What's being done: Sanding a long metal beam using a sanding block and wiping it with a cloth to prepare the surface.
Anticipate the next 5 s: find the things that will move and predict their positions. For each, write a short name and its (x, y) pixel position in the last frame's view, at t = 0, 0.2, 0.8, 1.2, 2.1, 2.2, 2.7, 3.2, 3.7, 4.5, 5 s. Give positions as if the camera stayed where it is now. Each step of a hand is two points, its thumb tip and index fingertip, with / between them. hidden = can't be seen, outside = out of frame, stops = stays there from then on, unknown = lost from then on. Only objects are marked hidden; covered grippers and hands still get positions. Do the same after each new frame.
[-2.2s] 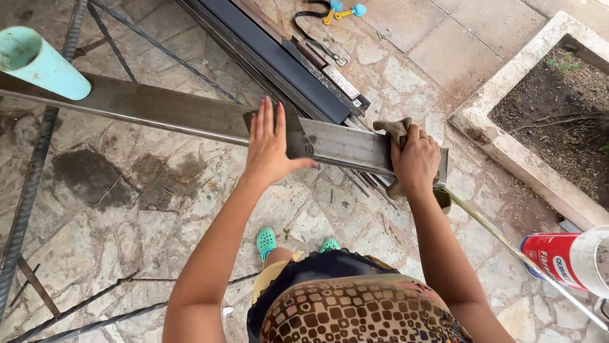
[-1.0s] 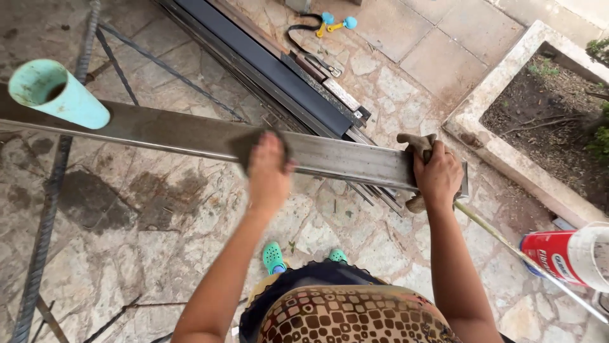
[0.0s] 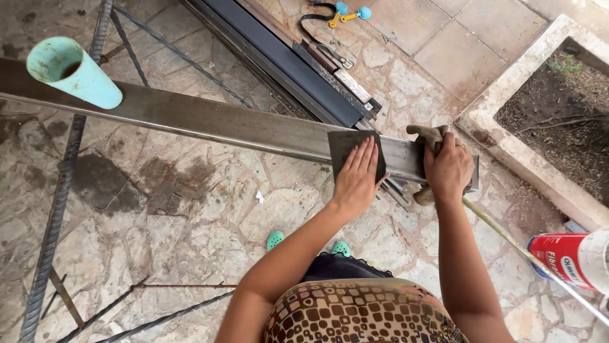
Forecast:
dark square sanding pad: (356, 155) (247, 124) (319, 160) (349, 170) (292, 154) (246, 148) (300, 141) (352, 161) (281, 142) (267, 137) (324, 140)
left hand: (370, 162)/(363, 138) (299, 128)/(276, 109) (347, 177)/(333, 148) (364, 183)/(359, 156) (316, 173)/(314, 145) (290, 159)/(273, 133) (329, 150)/(309, 128) (377, 176)/(362, 147) (323, 152)/(308, 129) (313, 147)/(296, 125) (348, 157)/(336, 131)

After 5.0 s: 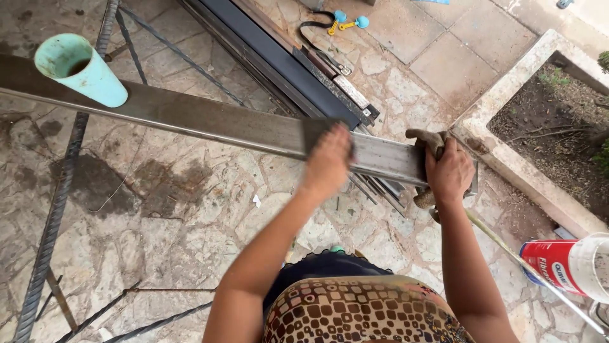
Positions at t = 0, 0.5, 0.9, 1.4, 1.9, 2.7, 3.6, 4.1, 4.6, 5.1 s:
dark square sanding pad: (327, 141) (355, 163) (410, 173) (361, 151) (430, 163) (454, 187) (458, 164) (433, 178) (395, 175) (380, 169)
olive-brown cloth rag: (430, 163) (508, 168) (532, 246) (518, 233) (509, 253) (520, 254) (498, 254) (508, 256) (516, 249) (563, 259)
left hand: (352, 158)/(340, 132) (378, 186)/(370, 154) (433, 189)/(424, 158) (405, 161)/(386, 137) (453, 180)/(442, 152) (476, 215)/(479, 180) (481, 196)/(480, 164) (444, 199)/(451, 171) (425, 196)/(417, 171) (425, 196)/(414, 169)
right hand: (428, 148)/(445, 148) (534, 178)/(536, 171) (578, 241)/(577, 237) (570, 236)/(551, 244) (560, 245)/(537, 256) (555, 248)/(535, 258) (537, 254)/(513, 265) (534, 241)/(510, 257) (562, 254)/(542, 263) (606, 268)/(587, 265)

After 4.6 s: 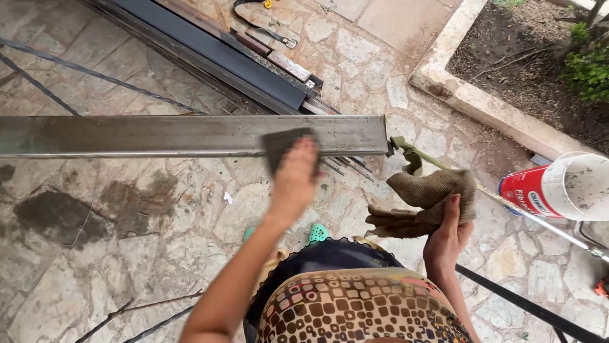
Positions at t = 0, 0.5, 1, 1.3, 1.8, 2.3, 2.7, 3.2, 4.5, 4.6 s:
dark square sanding pad: (290, 153) (269, 151) (270, 144) (325, 155) (340, 143) (303, 133) (300, 141) (212, 147) (217, 146) (126, 144)
olive-brown cloth rag: (426, 202) (460, 205) (447, 223) (449, 223) (469, 238) (456, 232) (454, 227) (436, 210) (337, 141) (336, 141)
left hand: (326, 169)/(313, 144) (321, 169)/(306, 143) (307, 156)/(295, 127) (354, 172)/(344, 142) (373, 158)/(360, 130) (334, 145)/(323, 117) (335, 157)/(311, 127) (247, 155)/(225, 125) (243, 160)/(230, 133) (183, 141)/(161, 121)
right hand: (465, 199)/(454, 210) (494, 206)/(485, 205) (481, 217)/(478, 214) (482, 226)/(479, 224) (498, 241)/(497, 249) (485, 233)/(474, 230) (478, 226)/(463, 232) (466, 212)/(486, 199) (317, 112)/(330, 100) (319, 111)/(332, 99)

